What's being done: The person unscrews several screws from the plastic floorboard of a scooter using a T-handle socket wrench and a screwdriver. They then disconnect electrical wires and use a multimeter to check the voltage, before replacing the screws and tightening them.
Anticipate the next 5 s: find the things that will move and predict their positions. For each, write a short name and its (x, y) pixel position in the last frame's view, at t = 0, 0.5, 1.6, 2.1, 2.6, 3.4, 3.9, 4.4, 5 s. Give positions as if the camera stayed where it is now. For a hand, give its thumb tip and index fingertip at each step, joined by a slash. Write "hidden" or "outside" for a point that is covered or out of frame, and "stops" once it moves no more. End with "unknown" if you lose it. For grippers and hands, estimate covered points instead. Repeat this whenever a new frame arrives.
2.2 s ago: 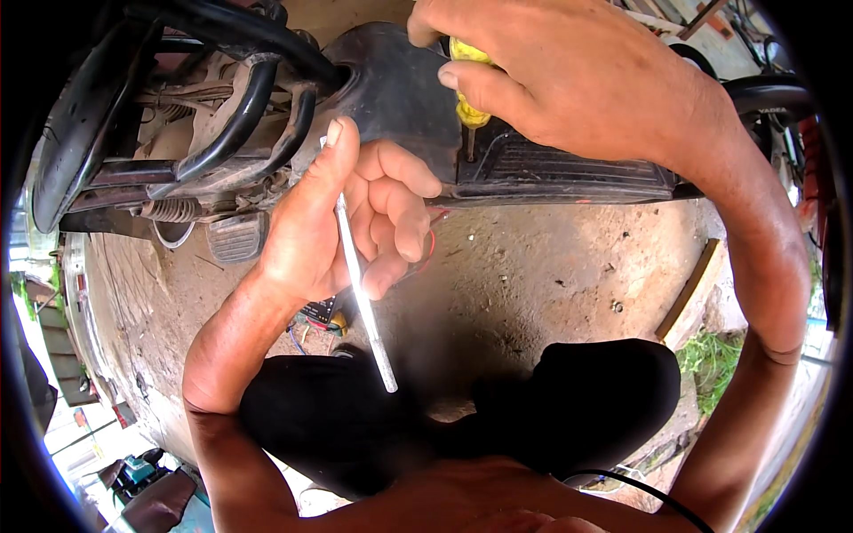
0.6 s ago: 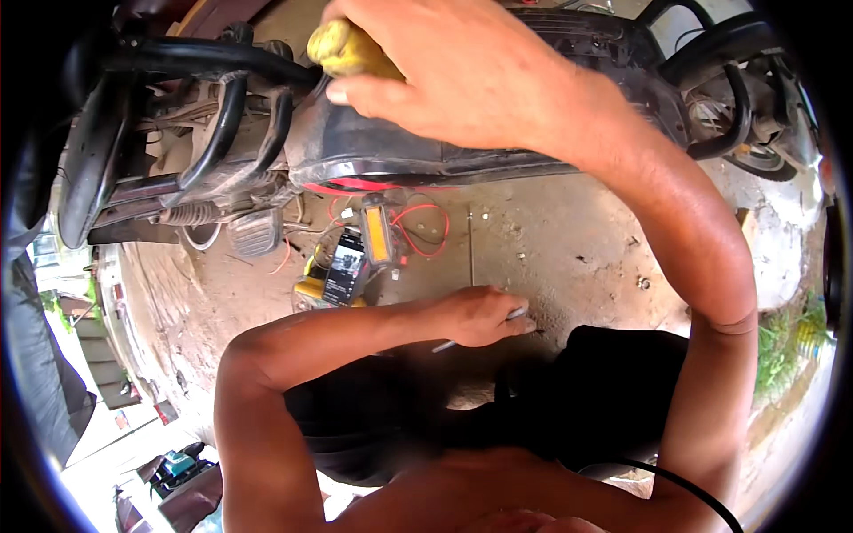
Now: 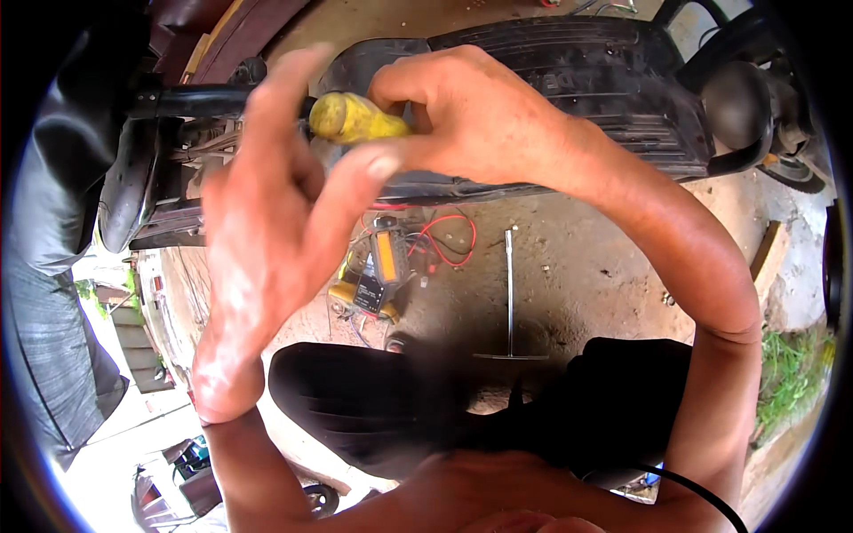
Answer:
yellow-handled screwdriver: (363, 123) (388, 136) (414, 106) (419, 109) (407, 108) (419, 119) (416, 111) (400, 124) (409, 115)
left hand: (381, 139)/(322, 67) (381, 127)/(375, 112) (317, 13)/(395, 8) (318, 8)/(395, 9) (304, 14)/(379, 6) (387, 124)/(399, 98) (388, 110)/(396, 88) (379, 109)/(362, 94) (379, 112)/(388, 85)
right hand: (378, 156)/(403, 118) (499, 171)/(501, 141) (502, 168)/(505, 146) (503, 168)/(503, 145) (501, 168)/(502, 145) (495, 168)/(501, 146) stops

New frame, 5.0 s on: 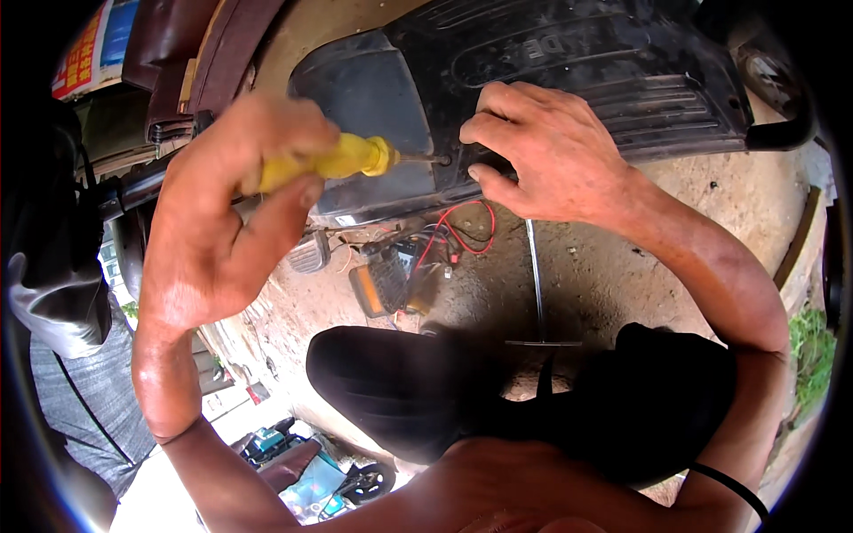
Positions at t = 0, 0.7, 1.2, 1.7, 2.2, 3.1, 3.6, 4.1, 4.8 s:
left hand: (303, 167)/(311, 127) (294, 164)/(309, 119) (320, 195)/(296, 127) (317, 180)/(291, 125) (336, 167)/(306, 111) (328, 171)/(316, 93) (321, 161)/(322, 83) (332, 153)/(317, 92) (328, 149)/(311, 81)

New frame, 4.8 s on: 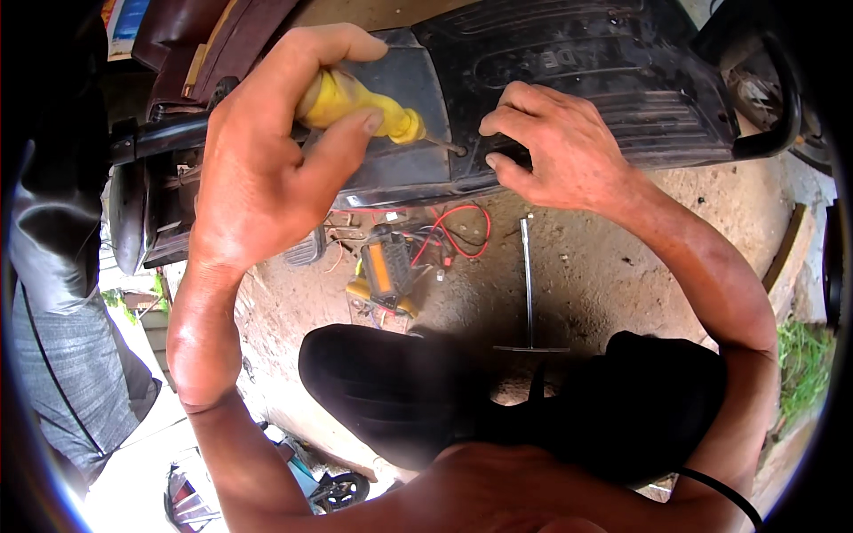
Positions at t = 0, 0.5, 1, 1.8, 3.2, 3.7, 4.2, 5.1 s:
yellow-handled screwdriver: (378, 113) (394, 117) (397, 117) (375, 116) (334, 216) (465, 303) (475, 245) (463, 255)
small metal screw: (461, 151) (460, 151) (459, 152) (458, 153) (439, 153) stops
left hand: (367, 115)/(363, 49) (390, 100)/(355, 55) (356, 99)/(350, 51) (374, 85)/(338, 73) (320, 224)/(289, 200) (462, 376)/(460, 360) (469, 310)/(486, 292) (486, 343)/(473, 324)

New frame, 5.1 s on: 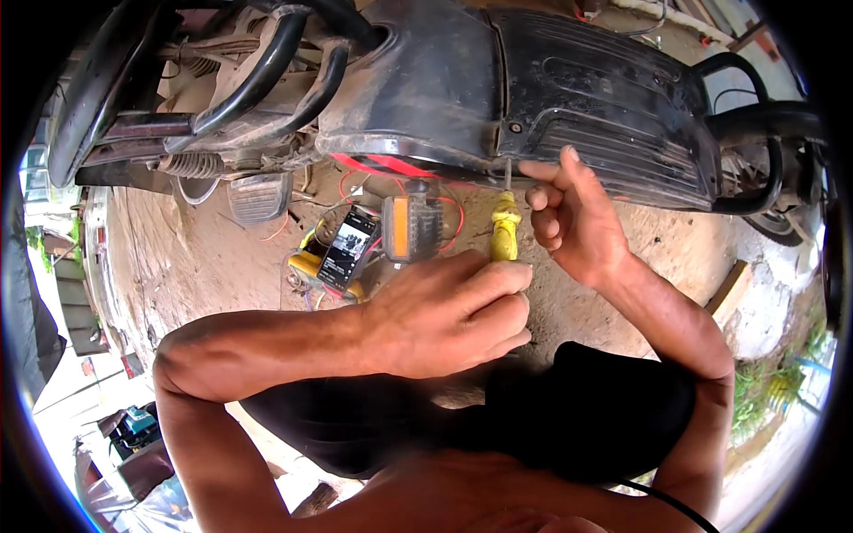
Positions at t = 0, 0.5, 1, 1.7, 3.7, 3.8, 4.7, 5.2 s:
yellow-handled screwdriver: (504, 235) (500, 277) (493, 278) (484, 33) (535, 308) (539, 303) (617, 291) (627, 267)
small metal screw: (516, 127) (516, 127) (516, 127) hidden (691, 234) (694, 238) (688, 259) (680, 280)
left hand: (507, 330)/(511, 306) (483, 372)/(473, 360) (478, 375)/(469, 357) (505, 120)/(519, 103) (558, 298)/(549, 294) (560, 301)/(552, 296) (633, 303)/(646, 275) (644, 274)/(656, 263)
right hand: (573, 144)/(532, 174) (585, 114)/(554, 158) (569, 126)/(541, 130) (552, 139)/(540, 142) (686, 232)/(683, 229) (688, 240)/(685, 235) (703, 265)/(687, 257) (661, 293)/(654, 280)

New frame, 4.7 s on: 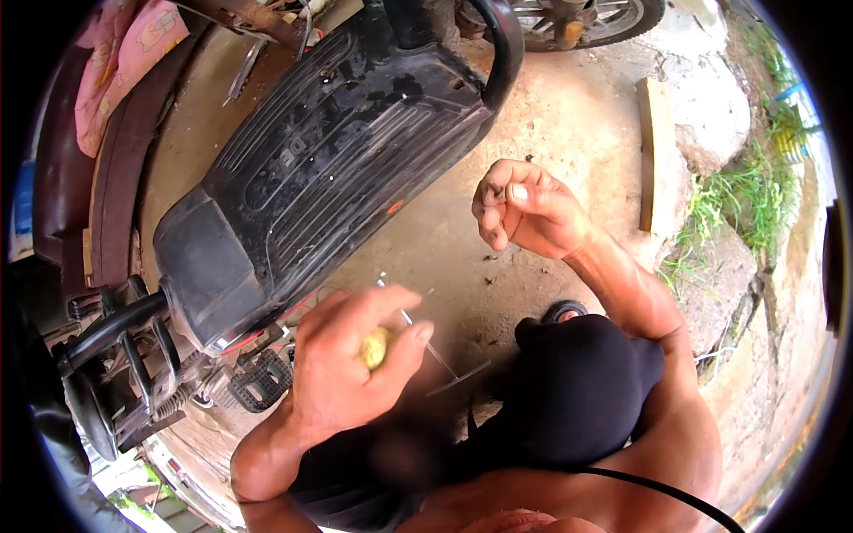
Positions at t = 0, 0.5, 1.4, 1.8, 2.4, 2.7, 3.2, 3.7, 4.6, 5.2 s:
yellow-handled screwdriver: (373, 348) (404, 295) (379, 345) (336, 349) (323, 342) hidden hidden hidden hidden hidden
small metal screw: (500, 197) (454, 267) (428, 261) (298, 271) (311, 275) (283, 262) (266, 270) stops
left hand: (420, 331)/(409, 297) (435, 279)/(441, 255) (396, 344)/(359, 270) (351, 341)/(285, 290) (339, 326)/(273, 285) (338, 327)/(285, 284) (342, 325)/(294, 284) stops
right hand: (519, 186)/(493, 197) (469, 279)/(457, 269) (449, 265)/(443, 244) (320, 266)/(301, 255) (336, 266)/(316, 260) (305, 255)/(286, 246) (279, 256)/(276, 252) (277, 263)/(272, 256) (282, 257)/(279, 254) (307, 284)/(304, 275)

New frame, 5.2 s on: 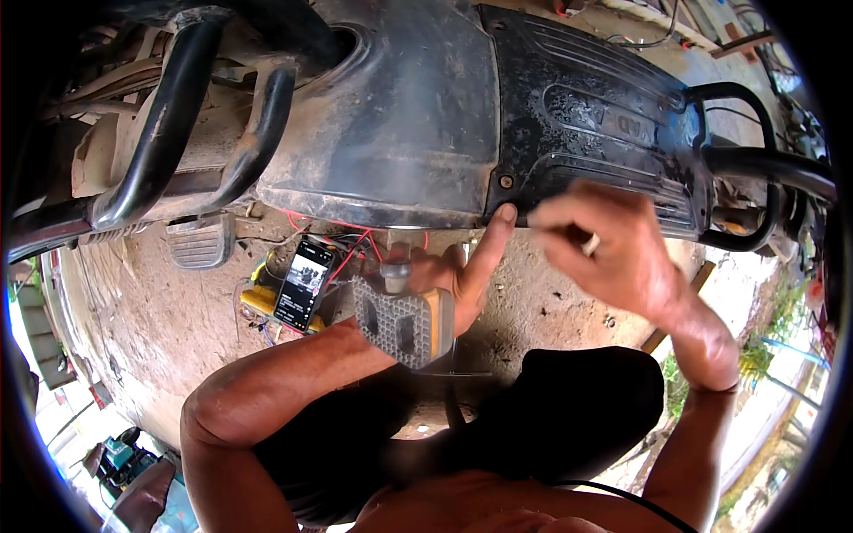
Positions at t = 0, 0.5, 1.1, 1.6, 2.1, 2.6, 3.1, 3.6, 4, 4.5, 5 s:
yellow-handled screwdriver: hidden hidden (576, 311) (700, 185) (668, 158) (671, 156) (666, 187) (646, 137) (631, 141) (634, 117) (626, 107)
left hand: (465, 280)/(500, 212) (467, 282)/(488, 205) (486, 300)/(492, 206) (478, 292)/(493, 204) (490, 287)/(500, 206) (487, 285)/(500, 207) (485, 285)/(499, 208) (487, 287)/(502, 209) (488, 287)/(502, 208) (481, 287)/(496, 205) (478, 287)/(497, 209)
right hand: (541, 239)/(544, 227) (475, 311)/(432, 263) (571, 326)/(560, 302) (736, 194)/(776, 78) (684, 163)/(734, 54) (678, 171)/(726, 52) (618, 190)/(637, 23) (609, 165)/(661, 81) (592, 197)/(656, 127) (633, 200)/(704, 142) (598, 200)/(669, 147)

